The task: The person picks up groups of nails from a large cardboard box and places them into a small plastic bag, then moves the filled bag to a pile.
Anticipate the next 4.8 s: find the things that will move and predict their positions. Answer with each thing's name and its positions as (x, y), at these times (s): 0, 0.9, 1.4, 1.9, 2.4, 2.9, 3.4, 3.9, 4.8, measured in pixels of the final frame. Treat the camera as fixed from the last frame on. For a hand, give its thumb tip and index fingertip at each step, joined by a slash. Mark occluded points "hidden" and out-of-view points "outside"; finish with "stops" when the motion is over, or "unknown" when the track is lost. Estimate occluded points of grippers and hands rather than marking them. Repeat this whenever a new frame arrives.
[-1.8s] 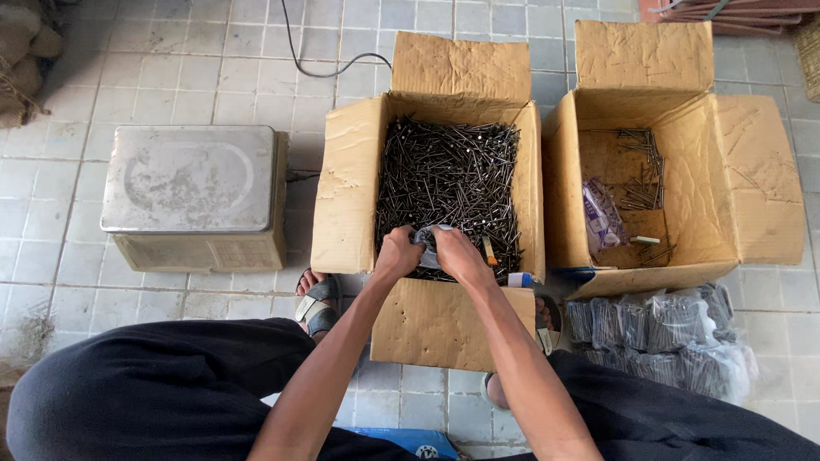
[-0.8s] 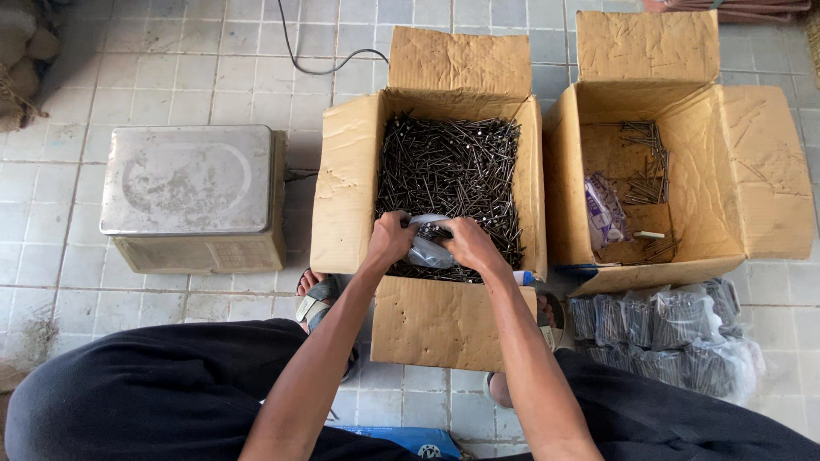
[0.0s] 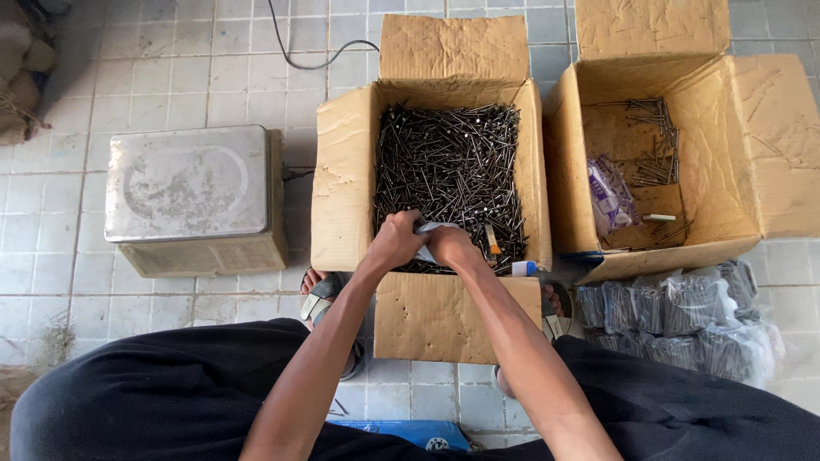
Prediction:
small clear plastic bag: (427, 242) (430, 240) (431, 245) (431, 251) (432, 239) (433, 235) (433, 240) (438, 234) (319, 215)
left hand: (426, 235)/(426, 228) (429, 227)/(427, 222) (432, 226)/(432, 222) (438, 230)/(436, 227) (430, 232)/(411, 222) (412, 228)/(412, 217) (409, 233)/(409, 221) (416, 234)/(408, 225) (278, 208)/(291, 199)
right hand: (435, 243)/(431, 246) (437, 232)/(441, 241) (432, 232)/(444, 242) (433, 243)/(439, 241) (443, 252)/(453, 238) (462, 231)/(458, 227) (461, 236)/(466, 228) (465, 228)/(463, 219) (358, 200)/(360, 199)

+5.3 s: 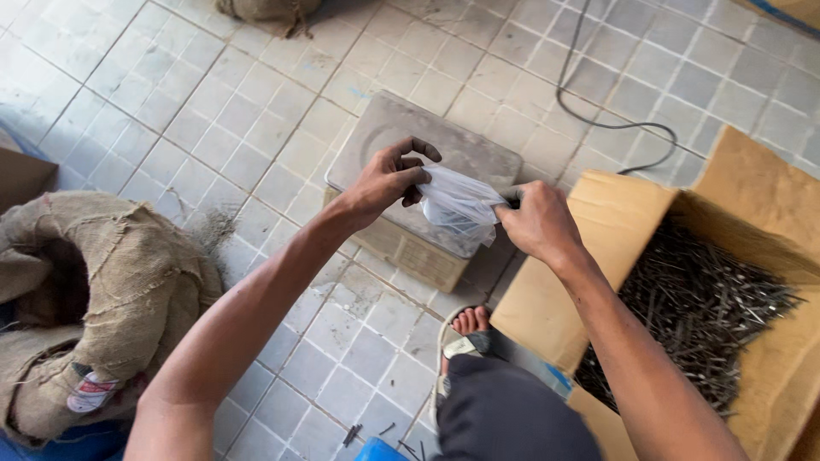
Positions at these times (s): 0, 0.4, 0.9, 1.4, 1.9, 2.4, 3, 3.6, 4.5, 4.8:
small clear plastic bag: (457, 207) (406, 179) (405, 180) (403, 181) (420, 185) (600, 277) (665, 387) (658, 386) (646, 389) (653, 390)
left hand: (428, 177)/(438, 156) (378, 160)/(385, 140) (371, 157)/(373, 157) (340, 163)/(345, 167) (407, 168)/(405, 166) (572, 256)/(571, 238) (650, 372)/(655, 348) (637, 377)/(639, 359) (622, 376)/(627, 361) (627, 370)/(627, 354)
right hand: (500, 206)/(505, 221) (443, 183)/(452, 193) (455, 189)/(468, 185) (480, 200)/(485, 194) (452, 181)/(452, 189) (656, 276)/(647, 283) (704, 407)/(695, 399) (710, 419)/(697, 407) (700, 418)/(691, 424) (721, 420)/(703, 411)

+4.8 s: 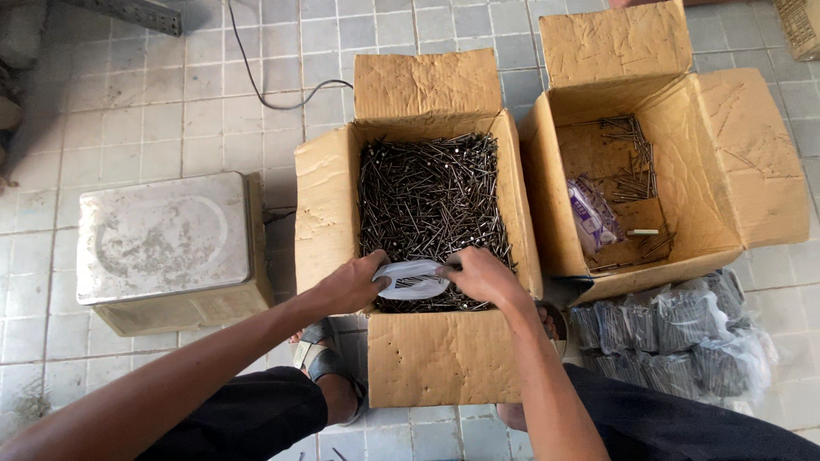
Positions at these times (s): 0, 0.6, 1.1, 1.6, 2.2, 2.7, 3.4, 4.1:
handful of nails: hidden hidden hidden hidden hidden (439, 163) (452, 160) (463, 206)
left hand: (386, 280)/(388, 266) (388, 256)/(385, 258) (382, 231)/(381, 238) (392, 223)/(392, 231) (396, 217)/(396, 228) (399, 221)/(399, 224) (399, 207)/(397, 217) (454, 183)/(454, 187)
right hand: (443, 270)/(442, 270) (463, 208)/(482, 182) (437, 176)/(438, 141) (435, 185)/(436, 151) (430, 183)/(427, 151) (434, 169)/(435, 167) (444, 179)/(457, 177) (466, 197)/(460, 203)

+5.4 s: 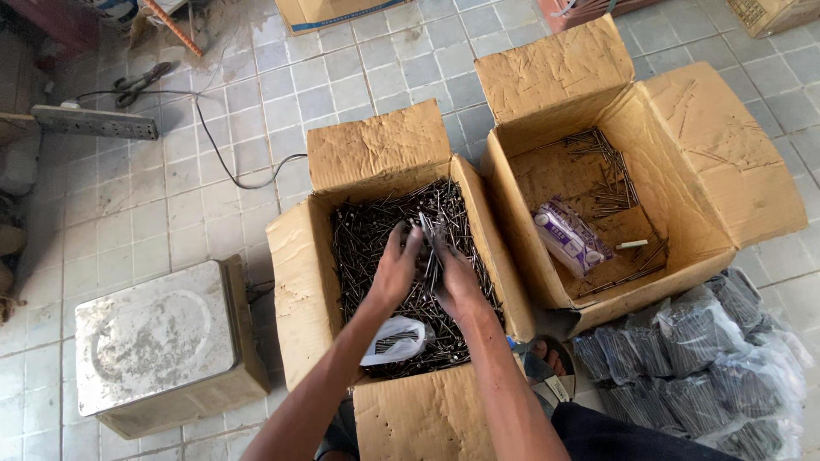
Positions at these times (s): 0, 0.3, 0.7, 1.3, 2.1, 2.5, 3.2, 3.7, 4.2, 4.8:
handful of nails: (429, 251) (414, 256) (415, 256) (427, 265) (427, 236) (432, 236) (422, 242) (428, 253) (433, 251) (417, 304)
left hand: (421, 227)/(404, 223) (403, 206)/(422, 216) (425, 214)/(421, 226) (422, 210)/(422, 215) (409, 240)/(432, 256) (403, 236)/(422, 249) (396, 221)/(426, 216) (407, 228)/(441, 228) (420, 232)/(439, 234) (388, 330)/(397, 315)
right hand: (434, 232)/(419, 243) (418, 241)/(402, 253) (415, 240)/(395, 260) (412, 251)/(412, 264) (390, 238)/(414, 207) (405, 225)/(406, 231) (384, 236)/(401, 234) (430, 223)/(428, 234) (416, 237)/(414, 241) (413, 284)/(413, 277)

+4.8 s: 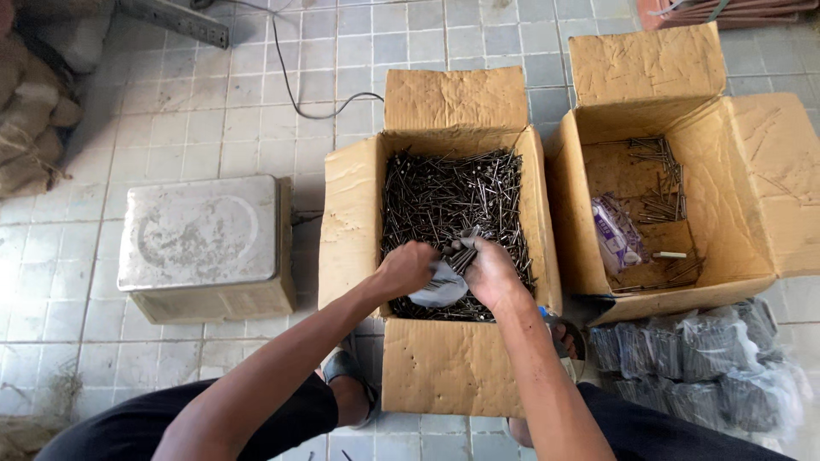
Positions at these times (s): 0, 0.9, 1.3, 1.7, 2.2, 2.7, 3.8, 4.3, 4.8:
small clear plastic bag: (438, 287) (430, 279) (429, 285) (436, 286) (455, 281) (452, 283) (454, 283) (445, 283) (443, 279)
handful of nails: (460, 257) (433, 260) (430, 277) hidden hidden hidden hidden hidden hidden
left hand: (428, 275)/(438, 264) (419, 277)/(413, 276) (420, 276)/(416, 281) (425, 271)/(417, 274) (430, 262)/(429, 267) (431, 265)/(432, 273) (434, 267)/(428, 274) (435, 273)/(423, 274) (413, 274)/(412, 262)
right hand: (461, 237)/(461, 232) (420, 268)/(424, 261) (432, 289)/(431, 267) (442, 289)/(433, 278) (462, 290)/(455, 272) (450, 280)/(452, 276) (447, 272)/(451, 261) (435, 276)/(430, 278) (475, 279)/(475, 276)

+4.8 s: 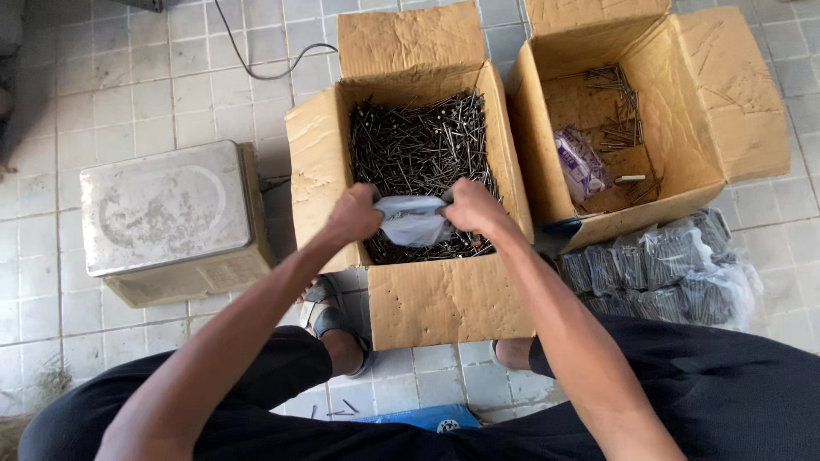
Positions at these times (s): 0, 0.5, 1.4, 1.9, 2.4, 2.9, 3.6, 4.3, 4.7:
small clear plastic bag: (413, 220) (414, 208) (411, 218) (274, 196) (138, 213) (131, 214) (139, 214) (151, 213) (192, 203)
left hand: (383, 219)/(382, 209) (380, 205)/(385, 191) (377, 216)/(376, 212) (212, 190)/(213, 194) (67, 211)/(66, 219) (55, 216)/(61, 221) (34, 266)/(54, 266) (111, 211)/(112, 215) (150, 196)/(152, 200)
right hand: (443, 214)/(443, 213) (451, 196)/(445, 194) (441, 210)/(438, 206) (292, 181)/(298, 182) (164, 198)/(177, 194) (147, 197)/(157, 200) (184, 201)/(201, 196) (184, 193)/(196, 197) (225, 187)/(243, 196)

